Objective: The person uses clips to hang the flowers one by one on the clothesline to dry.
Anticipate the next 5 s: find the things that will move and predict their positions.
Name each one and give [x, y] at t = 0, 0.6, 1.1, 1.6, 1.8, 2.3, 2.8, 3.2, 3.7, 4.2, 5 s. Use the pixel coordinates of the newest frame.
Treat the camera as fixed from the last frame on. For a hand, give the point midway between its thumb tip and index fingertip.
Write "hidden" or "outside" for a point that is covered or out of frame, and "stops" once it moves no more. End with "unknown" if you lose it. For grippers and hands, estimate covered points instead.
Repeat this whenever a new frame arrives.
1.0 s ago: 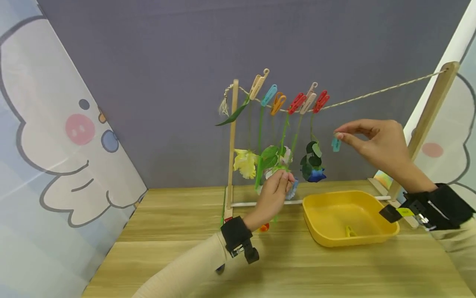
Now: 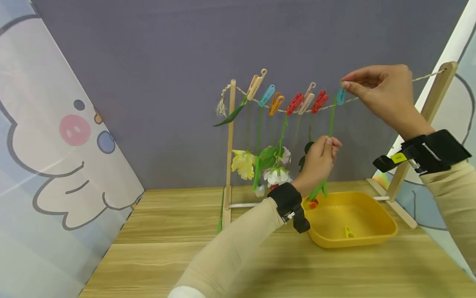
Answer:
light blue clothes clip: [341, 96] [330, 100] [329, 103] [333, 100] stops
blue tulip with green stem: [220, 225] [220, 225] [220, 225] [220, 225] [220, 225] [220, 225] [220, 225] [220, 225] [214, 236] [209, 238] [194, 238]
yellow clothes clip: [348, 233] [348, 233] [348, 233] [348, 233] [348, 233] [348, 233] [348, 233] [348, 233] [348, 233] [342, 229] [329, 232]
left hand: [341, 144] [338, 142] [341, 143] [328, 146] [319, 157] [272, 183] [230, 208] [212, 220] [216, 232] [208, 235] [200, 230]
right hand: [350, 78] [338, 85] [336, 88] [346, 90] [352, 99] [353, 146] [346, 186] [341, 209] [347, 227] [342, 228] [335, 238]

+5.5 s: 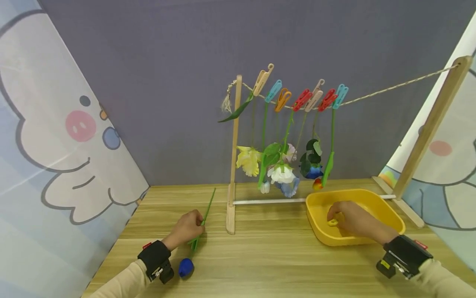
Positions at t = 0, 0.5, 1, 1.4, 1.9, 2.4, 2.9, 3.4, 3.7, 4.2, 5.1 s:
blue tulip with green stem: [201, 233] [199, 232] [199, 233] [202, 233] [202, 235] [206, 244] [224, 245] [273, 223] [285, 205] [320, 176] [340, 162]
yellow clothes clip: [333, 222] [335, 221] [333, 217] [332, 216] [335, 212] [340, 197] [344, 190] [351, 173] [356, 159] [361, 123] [358, 92]
left hand: [199, 230] [201, 228] [201, 231] [204, 227] [204, 226] [216, 231] [238, 238] [282, 216] [295, 200] [328, 176] [351, 153]
right hand: [338, 227] [347, 221] [341, 216] [334, 217] [338, 215] [343, 202] [345, 190] [354, 169] [360, 152] [371, 112] [368, 80]

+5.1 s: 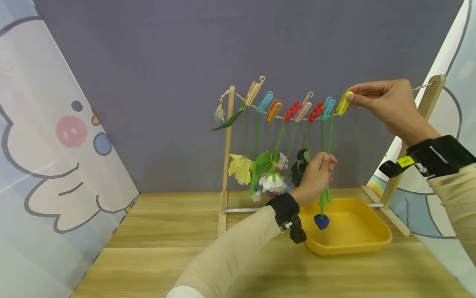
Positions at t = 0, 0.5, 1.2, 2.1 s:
blue tulip with green stem: [327, 170] [327, 169] [327, 163] [323, 160]
left hand: [338, 161] [338, 158] [337, 154] [252, 198]
right hand: [353, 93] [347, 98] [346, 99] [358, 129]

